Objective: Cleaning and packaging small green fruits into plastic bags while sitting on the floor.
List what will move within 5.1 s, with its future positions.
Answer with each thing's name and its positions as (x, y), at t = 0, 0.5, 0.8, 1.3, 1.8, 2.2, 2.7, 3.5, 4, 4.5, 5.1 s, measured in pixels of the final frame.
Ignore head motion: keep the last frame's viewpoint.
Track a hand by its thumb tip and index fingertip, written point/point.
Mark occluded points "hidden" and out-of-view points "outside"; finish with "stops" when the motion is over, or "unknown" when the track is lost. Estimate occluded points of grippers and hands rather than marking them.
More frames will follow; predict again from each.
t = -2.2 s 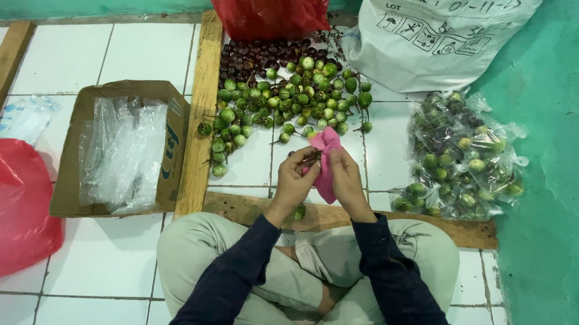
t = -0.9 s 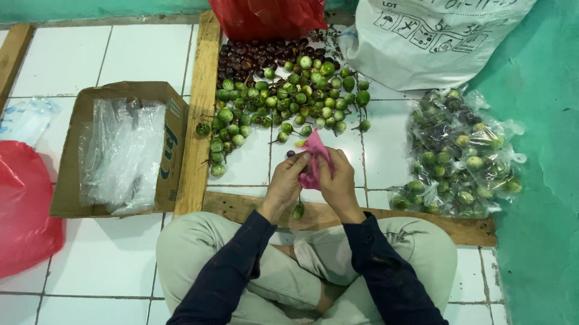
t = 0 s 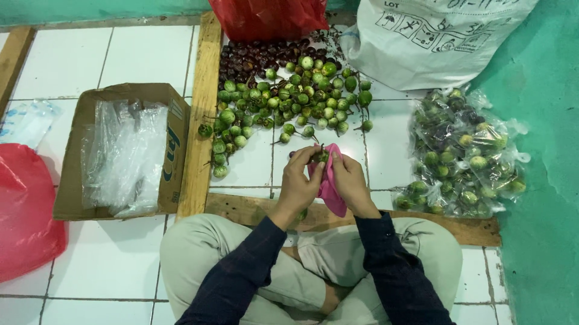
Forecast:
pink cloth: (331, 181) (334, 163) (347, 154) (321, 162) (325, 168) (332, 163) (315, 153) (330, 171) (345, 182) (343, 183) (335, 166)
small round green fruit: (319, 157) (320, 165) (318, 165) (318, 160) (318, 156) (321, 155) (306, 163) hidden hidden hidden (290, 212)
left hand: (323, 163)/(321, 149) (323, 172)/(325, 156) (322, 170)/(318, 156) (315, 159)/(317, 158) (321, 163)/(319, 155) (319, 159)/(317, 144) (314, 166)/(313, 152) (294, 167)/(291, 164) (292, 213)/(284, 207) (296, 212)/(281, 203) (291, 164)/(282, 157)
right hand: (333, 153)/(325, 165) (322, 157)/(326, 156) (344, 138)/(345, 137) (326, 147)/(319, 150) (326, 151)/(321, 154) (340, 144)/(341, 139) (320, 162)/(313, 154) (345, 149)/(334, 153) (350, 173)/(347, 171) (340, 175)/(345, 170) (333, 164)/(334, 157)

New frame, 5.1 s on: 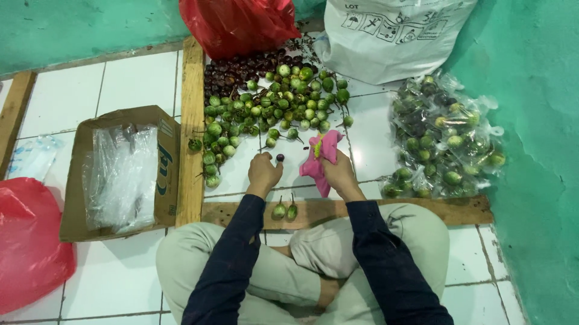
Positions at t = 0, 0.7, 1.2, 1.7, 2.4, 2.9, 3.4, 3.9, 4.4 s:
pink cloth: (319, 161) (313, 137) (306, 149) (305, 157) (313, 152) (317, 154) (318, 152) (326, 148) (319, 149)
small round green fruit: (271, 143) (281, 147) (291, 152) (291, 148) (297, 148) (301, 148) (305, 156) (304, 150) hidden
left hand: (278, 164)/(270, 159) (294, 140)/(283, 122) (300, 162)/(293, 125) (295, 157)/(289, 142) (307, 156)/(301, 141) (303, 156)/(297, 145) (311, 161)/(307, 148) (301, 153)/(303, 142) (315, 161)/(314, 155)
right hand: (317, 158)/(318, 152) (314, 140)/(312, 145) (294, 143)/(290, 152) (301, 144)/(293, 154) (310, 145)/(303, 159) (310, 144)/(310, 157) (307, 145)/(313, 139) (319, 138)/(319, 138) (308, 142)/(311, 138)

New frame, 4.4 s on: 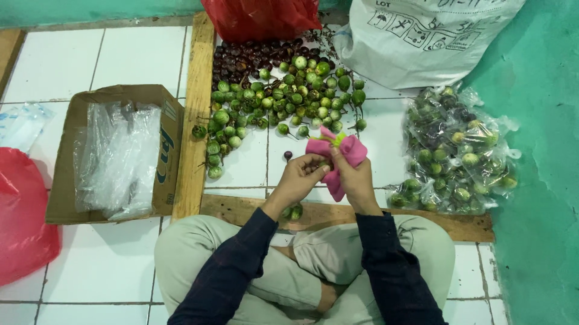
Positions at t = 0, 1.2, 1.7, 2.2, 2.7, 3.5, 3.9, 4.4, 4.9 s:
pink cloth: (337, 157) (331, 167) (332, 178) (324, 163) (322, 161) (324, 161) (325, 165) (335, 167) (322, 189)
small round green fruit: hidden (318, 158) (326, 164) hidden hidden hidden (308, 160) (311, 169) hidden
left hand: (330, 168)/(329, 160) (327, 166)/(328, 153) (327, 170)/(330, 156) (314, 157)/(316, 151) (316, 156)/(319, 159) (316, 156)/(319, 152) (321, 169)/(317, 162) (313, 168)/(310, 162) (316, 181)/(316, 178)
right hand: (327, 148)/(329, 144) (336, 154)/(322, 175) (333, 156)/(322, 169) (323, 156)/(319, 171) (318, 155)/(317, 162) (324, 147)/(318, 159) (310, 157)/(314, 163) (339, 152)/(334, 151) (330, 176)/(324, 175)

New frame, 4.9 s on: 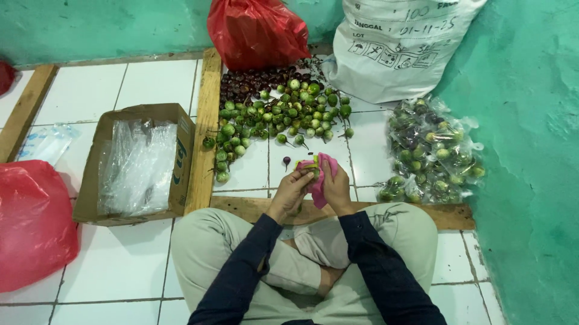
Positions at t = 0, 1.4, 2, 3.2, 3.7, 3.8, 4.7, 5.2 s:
pink cloth: (319, 175) (315, 188) (316, 192) (313, 191) (318, 194) stops
small round green fruit: hidden hidden (300, 186) hidden hidden hidden hidden (275, 213)
small clear plastic bag: hidden hidden hidden hidden hidden hidden (141, 152) (219, 124)
left hand: (315, 172)/(314, 170) (303, 179)/(302, 177) (297, 185)/(297, 183) (275, 209)/(269, 203) (206, 193)/(200, 189) (183, 192)/(178, 187) (152, 171)/(151, 163) (196, 150)/(199, 151)
right hand: (325, 163)/(321, 165) (309, 185)/(309, 189) (313, 178)/(309, 180) (303, 211)/(315, 195) (216, 197)/(210, 187) (191, 193)/(188, 185) (130, 156)/(145, 160) (227, 123)/(223, 128)

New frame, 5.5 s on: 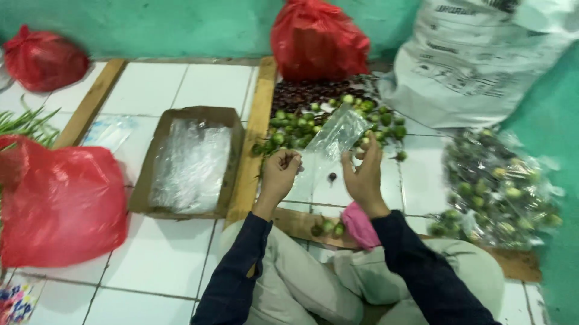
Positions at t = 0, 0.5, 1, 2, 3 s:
small clear plastic bag: (327, 144) (347, 176) (344, 169) (351, 179) (358, 192)
left hand: (298, 159)/(299, 157) (326, 174)/(329, 175) (359, 189)/(347, 166) (345, 189)/(352, 178) (349, 186)/(351, 186)
right hand: (343, 155)/(370, 135) (333, 202)/(344, 180) (356, 187)/(348, 175) (365, 182)/(357, 176) (366, 179)/(367, 190)

